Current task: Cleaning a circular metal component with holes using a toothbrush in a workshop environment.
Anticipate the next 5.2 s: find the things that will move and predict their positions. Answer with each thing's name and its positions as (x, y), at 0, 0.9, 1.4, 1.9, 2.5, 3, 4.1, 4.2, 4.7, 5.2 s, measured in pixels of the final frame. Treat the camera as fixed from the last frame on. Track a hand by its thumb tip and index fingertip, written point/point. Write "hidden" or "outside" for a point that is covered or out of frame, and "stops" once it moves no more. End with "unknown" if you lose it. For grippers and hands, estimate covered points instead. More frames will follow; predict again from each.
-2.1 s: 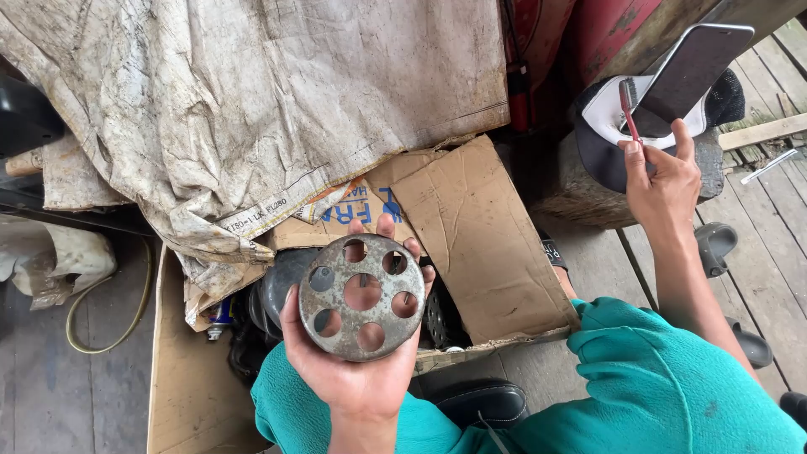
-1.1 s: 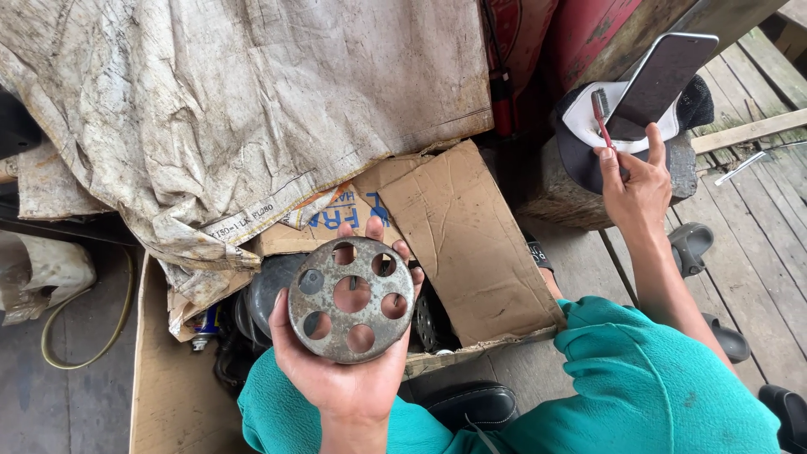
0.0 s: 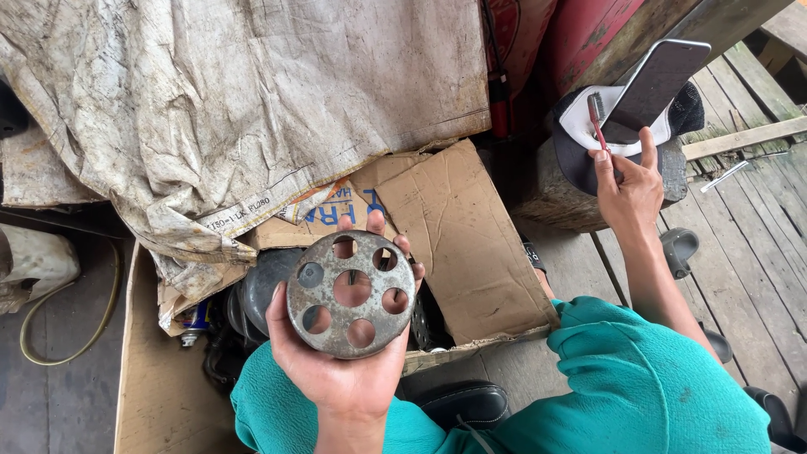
round metal drum with holes: (352, 293) (351, 290) (348, 287) (333, 287) (350, 281) (371, 285) (364, 282) stops
red toothbrush: (601, 136) (593, 139) (432, 277) (408, 307) (425, 288) (450, 237) (449, 262) (450, 231) (447, 250) (448, 275)
left hand: (278, 287)/(344, 224) (280, 286)/(341, 225) (278, 285)/(338, 222) (259, 286)/(312, 219) (285, 275)/(334, 225) (308, 269)/(355, 227) (301, 272)/(342, 233) stops
right hand: (601, 155)/(595, 151) (593, 155)/(588, 156) (469, 285)/(484, 291) (440, 311)/(501, 318) (460, 290)/(509, 294) (482, 243)/(523, 257) (478, 265)/(510, 289) (482, 237)/(511, 263) (477, 255)/(507, 279) (477, 277)/(507, 299)

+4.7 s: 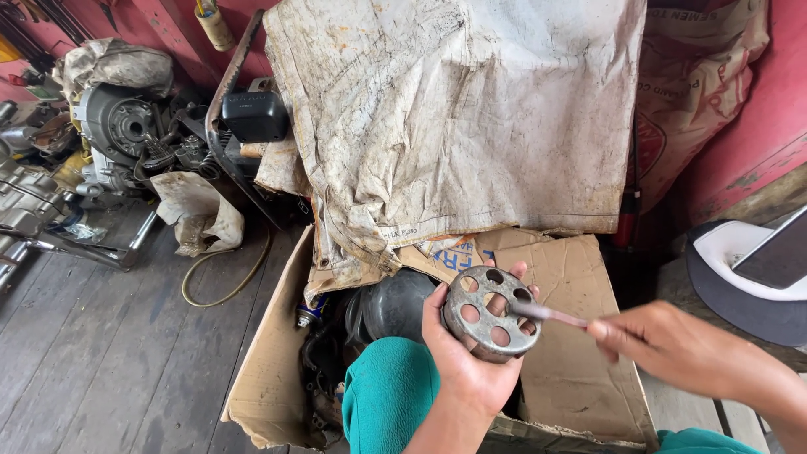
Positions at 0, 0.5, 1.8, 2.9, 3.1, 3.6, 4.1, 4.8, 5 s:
red toothbrush: (564, 318) (560, 340) (559, 307) (558, 304) (551, 324) (554, 333) (561, 316) (556, 331) (559, 328)
right hand: (594, 330)/(618, 365) (591, 348)/(615, 383) (588, 319)/(600, 352) (583, 316)/(591, 350) (580, 336)/(591, 369) (587, 344)/(591, 374) (588, 329)/(594, 360) (586, 341)/(586, 376) (587, 340)/(591, 373)

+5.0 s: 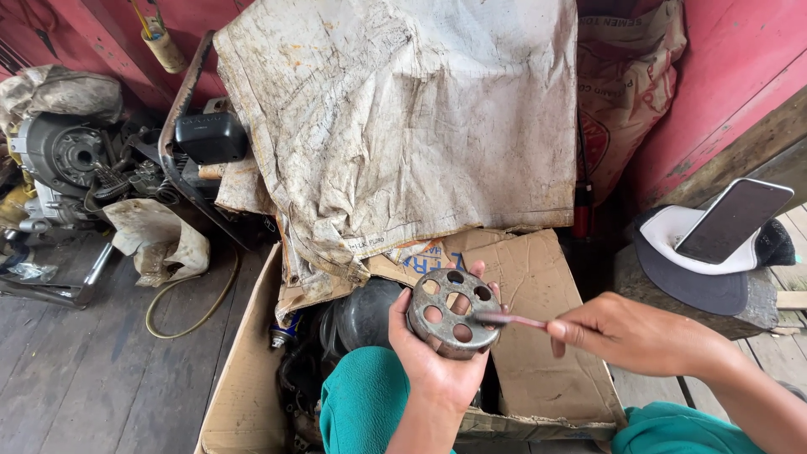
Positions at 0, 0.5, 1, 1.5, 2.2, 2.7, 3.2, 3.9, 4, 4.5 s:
red toothbrush: (525, 322) (528, 299) (614, 260) (685, 245) (684, 235) (692, 235) (683, 242) (689, 237) (689, 236) (678, 253)
left hand: (408, 291)/(450, 267) (411, 291)/(453, 270) (404, 294)/(448, 270) (411, 289)/(459, 269) (415, 288)/(459, 269) (415, 290)/(459, 270) (419, 288)/(466, 272) (422, 289)/(465, 269) stops
right hand: (550, 329)/(557, 362) (556, 309)/(563, 334) (620, 277)/(649, 301) (684, 257)/(689, 266) (681, 246)/(685, 257) (686, 244)/(690, 256) (678, 254)/(682, 264) (682, 247)/(686, 261) (682, 246)/(684, 260) (673, 262)/(677, 277)

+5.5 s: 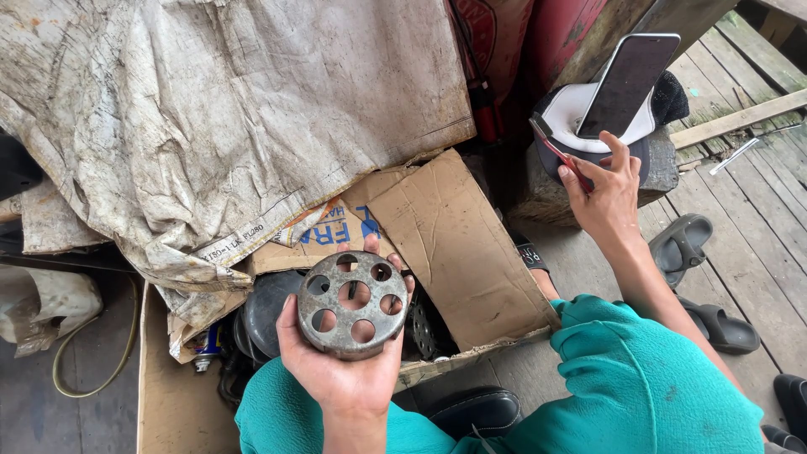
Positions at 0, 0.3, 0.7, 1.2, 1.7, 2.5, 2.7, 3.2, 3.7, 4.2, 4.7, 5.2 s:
round metal drum with holes: (353, 303) (354, 301) (350, 301) (337, 309) (286, 345) (311, 321) (314, 318) (331, 299) (334, 300) (321, 306) (318, 311) (312, 313)
red toothbrush: (564, 159) (575, 143) (584, 106) (475, 211) (417, 267) (377, 287) (369, 285) (384, 261) (383, 266) (378, 261) (380, 261) (384, 257)
left hand: (291, 299)/(343, 253) (293, 299)/(345, 254) (289, 298)/(343, 252) (271, 308)/(325, 259) (206, 348)/(241, 289) (235, 334)/(279, 265) (239, 328)/(283, 264) (263, 304)/(306, 247) (268, 302)/(311, 248) (252, 311)/(294, 251) (247, 314)/(288, 252) (243, 318)/(282, 255)
right hand: (563, 169)/(567, 162) (573, 156)/(577, 153) (575, 117)/(577, 120) (494, 222)/(478, 236) (438, 286)/(458, 314) (405, 305)/(449, 320) (398, 290)/(438, 305) (407, 259)/(443, 272) (395, 264)/(437, 280) (389, 262)/(429, 279) (389, 264)/(425, 281) (390, 261)/(419, 279)

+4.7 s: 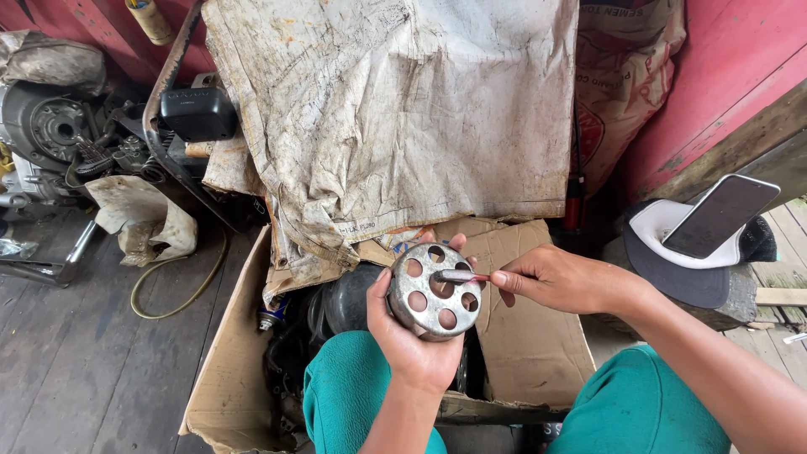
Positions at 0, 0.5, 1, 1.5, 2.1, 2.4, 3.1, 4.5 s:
left hand: (387, 271)/(428, 239) (382, 273)/(424, 239) (381, 273)/(421, 240) (382, 271)/(420, 244) (377, 271)/(416, 241) stops
right hand: (493, 280)/(511, 308) (493, 278)/(506, 305) (494, 276)/(499, 300) (494, 278)/(496, 299) (490, 280)/(500, 300) (491, 276)/(495, 296) stops

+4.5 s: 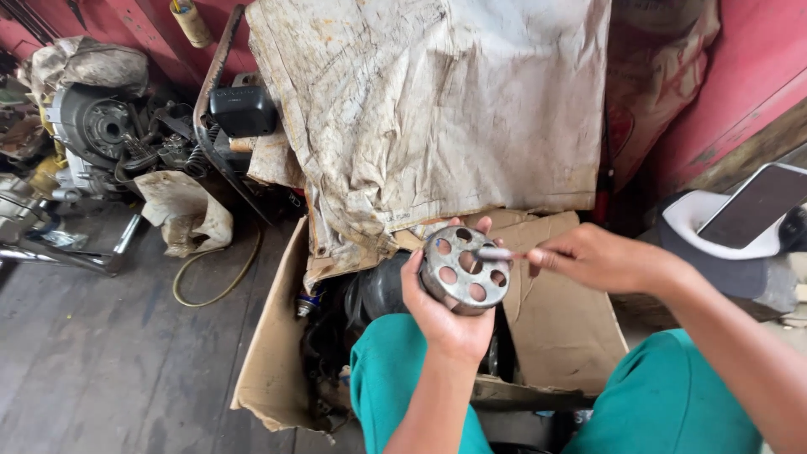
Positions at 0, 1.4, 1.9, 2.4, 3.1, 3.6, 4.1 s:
round metal drum with holes: (465, 269) (395, 292) (395, 289) (393, 290) (393, 286) (407, 278) (435, 273)
red toothbrush: (520, 255) (458, 299) (461, 298) (467, 290) (453, 302) (473, 269) (502, 293)
left hand: (418, 252)/(455, 227) (345, 281)/(385, 245) (345, 278)/(383, 244) (346, 277)/(380, 245) (343, 276)/(381, 244) (361, 265)/(393, 234) (390, 257)/(424, 231)
right hand: (532, 258)/(531, 276) (466, 300)/(498, 328) (469, 300)/(502, 324) (478, 291)/(512, 311) (464, 306)/(504, 319) (486, 273)/(525, 290) (509, 297)/(540, 326)

